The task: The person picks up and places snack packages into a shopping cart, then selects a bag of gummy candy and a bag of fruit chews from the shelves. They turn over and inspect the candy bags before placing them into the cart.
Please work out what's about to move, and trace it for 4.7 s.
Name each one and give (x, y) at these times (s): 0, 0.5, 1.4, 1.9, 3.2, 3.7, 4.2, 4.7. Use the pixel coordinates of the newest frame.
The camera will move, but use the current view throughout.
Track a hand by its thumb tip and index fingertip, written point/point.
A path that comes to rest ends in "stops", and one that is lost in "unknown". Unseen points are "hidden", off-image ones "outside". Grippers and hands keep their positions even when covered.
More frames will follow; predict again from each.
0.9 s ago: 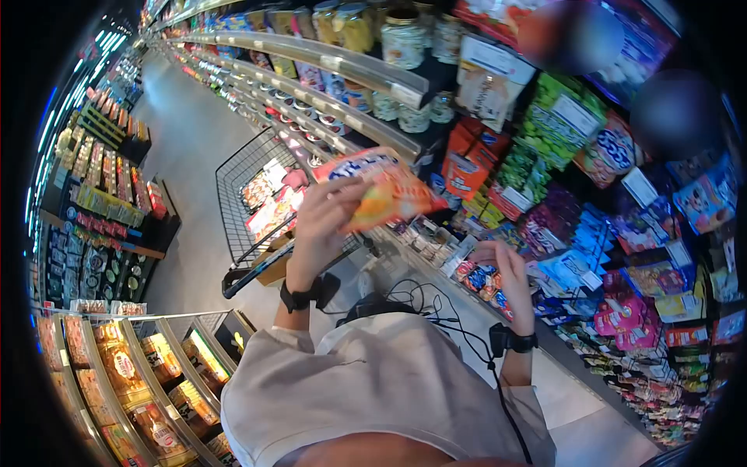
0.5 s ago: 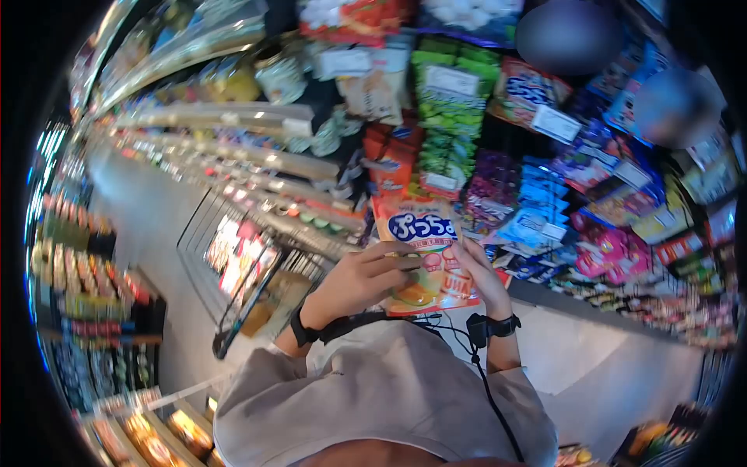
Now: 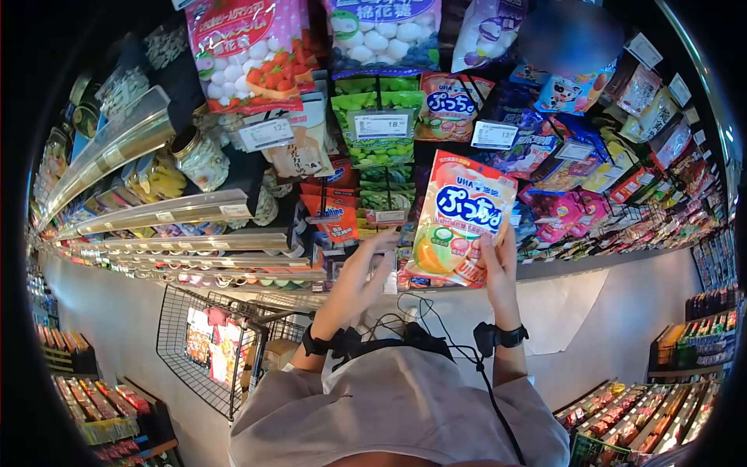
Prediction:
orange UHA Puccho candy bag: (461, 219) (480, 170) (484, 165) (485, 163) (460, 122) (457, 113) stops
orange UHA Puccho candy bag: hidden hidden hidden hidden (224, 365) (224, 365) (225, 367) (206, 360)
left hand: (391, 261)/(395, 234) (436, 236)/(427, 211) (451, 232)/(441, 231) (450, 226)/(442, 230) (214, 307)/(223, 306) (206, 344)/(210, 345) (236, 360)/(230, 381) (207, 360)/(209, 360)
right hand: (487, 236)/(490, 215) (498, 184)/(497, 169) (501, 181)/(497, 168) (499, 181)/(494, 173) (467, 157)/(477, 141) (402, 251)/(423, 225) (365, 288)/(381, 266) (317, 281)/(330, 257)

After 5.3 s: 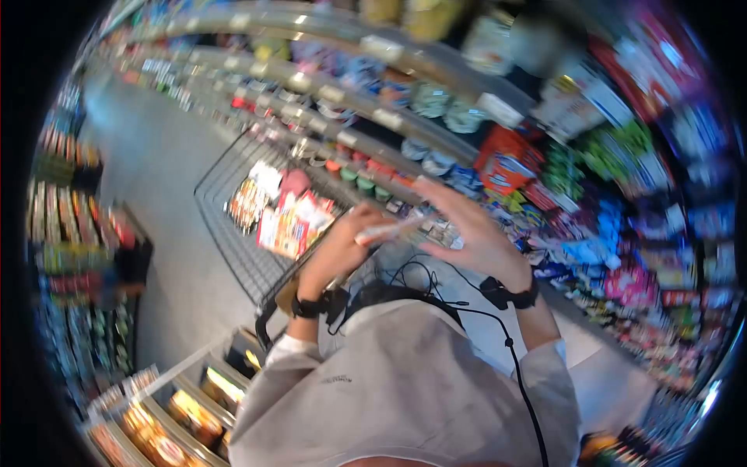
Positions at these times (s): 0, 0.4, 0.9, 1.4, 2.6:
orange UHA Puccho candy bag: (391, 230) (542, 288) (586, 263) (581, 247) (660, 234)
left hand: (376, 239)/(391, 223) (506, 275)/(508, 248) (559, 265)/(553, 256) (579, 238)/(574, 233) (653, 230)/(651, 215)
right hand: (432, 244)/(425, 189) (560, 294)/(555, 285) (592, 288)/(595, 271) (577, 275)/(575, 268) (658, 242)/(656, 234)

